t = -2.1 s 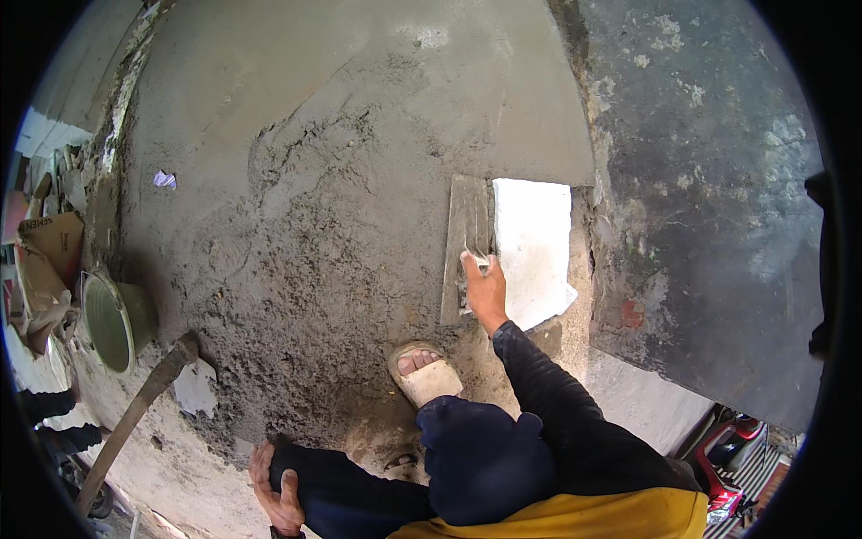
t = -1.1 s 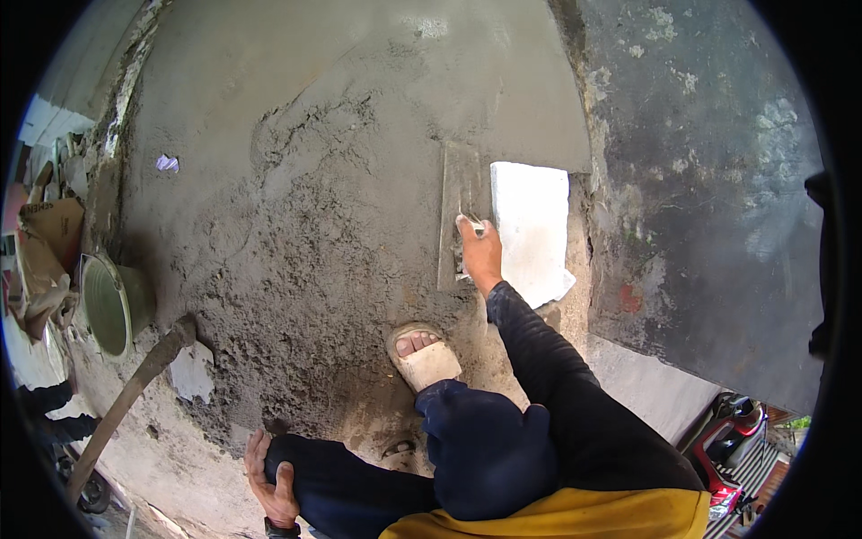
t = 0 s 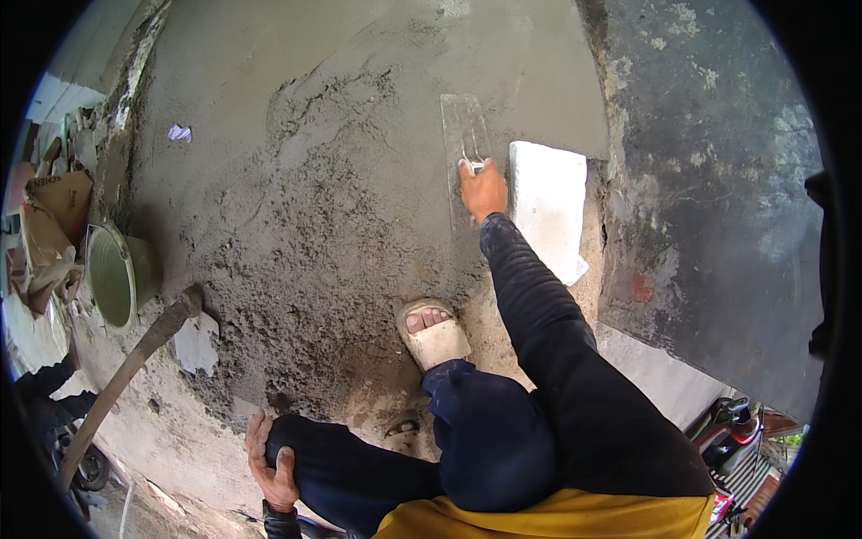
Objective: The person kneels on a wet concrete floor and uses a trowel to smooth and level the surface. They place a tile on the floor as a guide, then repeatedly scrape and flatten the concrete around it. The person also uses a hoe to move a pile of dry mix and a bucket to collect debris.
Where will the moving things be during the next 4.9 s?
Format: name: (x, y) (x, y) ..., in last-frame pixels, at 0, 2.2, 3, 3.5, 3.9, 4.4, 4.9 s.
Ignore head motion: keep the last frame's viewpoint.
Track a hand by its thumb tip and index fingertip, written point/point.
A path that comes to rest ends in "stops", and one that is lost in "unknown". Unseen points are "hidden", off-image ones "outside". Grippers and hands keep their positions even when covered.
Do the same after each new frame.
rectangular plastering trowel: (469, 159) hidden (487, 370) stops
green plastic bucket: (123, 275) (123, 275) (149, 276) (324, 235) (365, 326) (337, 402) (319, 339)
wooden-handled hoe: (132, 364) (178, 424) (137, 420) (137, 408) (134, 411) (130, 419) (144, 413)
left hand: (290, 449)/(271, 419) (173, 470)/(167, 467) (127, 494)/(116, 451) (126, 487)/(113, 440) (121, 484)/(109, 437) (121, 485)/(108, 438) (133, 482)/(125, 442)
right hand: (460, 174)/(481, 177) (302, 239)/(332, 225) (152, 277)/(175, 254) (361, 190)/(380, 211) (367, 283)/(391, 269) (302, 347)/(324, 344) (220, 277)/(245, 263)

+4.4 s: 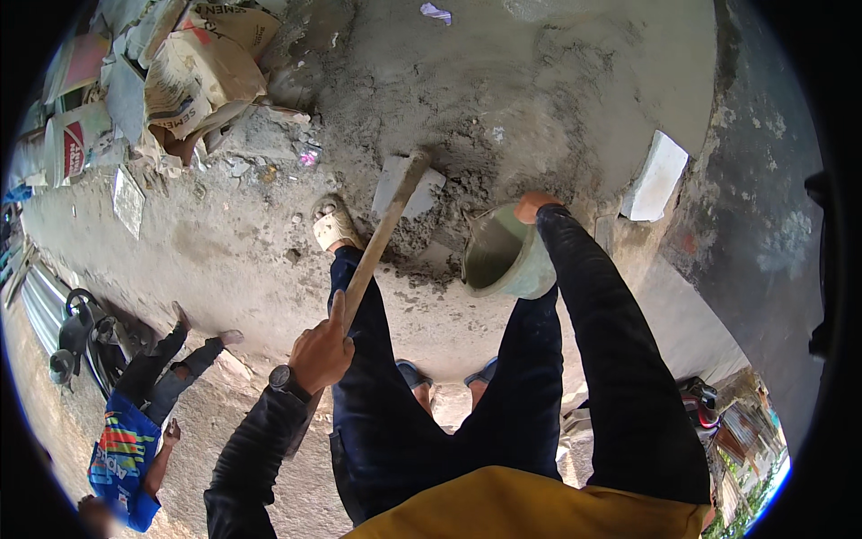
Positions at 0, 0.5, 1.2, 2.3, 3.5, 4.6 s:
green plastic bucket: (509, 253) (520, 208) outside stops
wooden-handled hoe: (368, 264) (339, 273) (283, 290) (469, 288) (556, 240) (535, 190)
left hand: (346, 342)/(332, 291) (359, 334)/(348, 292) (348, 325)/(345, 310) (373, 287)/(366, 252) (413, 103)/(430, 84) (366, 38)/(404, 39)
right hand: (521, 209)/(528, 210) (532, 157)/(536, 151) (367, 149)/(413, 151) (451, 248)/(445, 250) (511, 183)/(499, 186) (479, 170)/(467, 167)

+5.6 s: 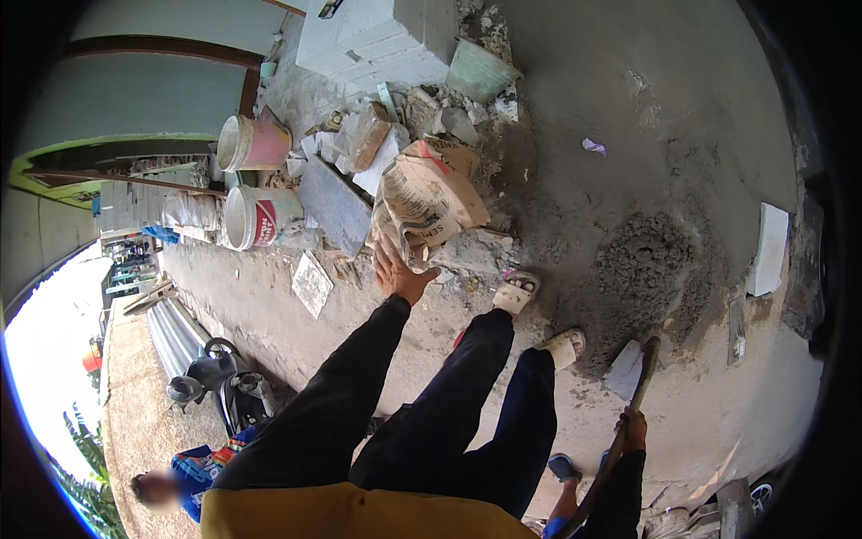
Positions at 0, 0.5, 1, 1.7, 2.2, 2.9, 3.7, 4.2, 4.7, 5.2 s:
wooden-handled hoe: (636, 402) (619, 373) (610, 423) stops
brown paper cement bag: (428, 198) (409, 196) (413, 194) (421, 207) (408, 204) (405, 208) stops
torn piece of brown bag paper: hidden hidden hidden hidden hidden (495, 224) (510, 267) (676, 289) (667, 249) (666, 258)
left hand: (433, 270)/(381, 237) (358, 211)/(360, 206) (359, 206)/(355, 204) (423, 274)/(408, 270) (415, 253)/(419, 245) (415, 241)/(426, 244) (415, 254)/(427, 251) (422, 276)/(442, 283) (429, 326)/(426, 323) (423, 347)/(419, 341)
right hand: (626, 408)/(627, 410) (604, 381)/(634, 371) (455, 231)/(467, 223) (453, 173)/(470, 169) (425, 151)/(443, 149) (467, 295)/(460, 294) (525, 311)/(527, 322) (669, 317)/(677, 319) (678, 303)/(688, 296) (676, 311)/(676, 315)

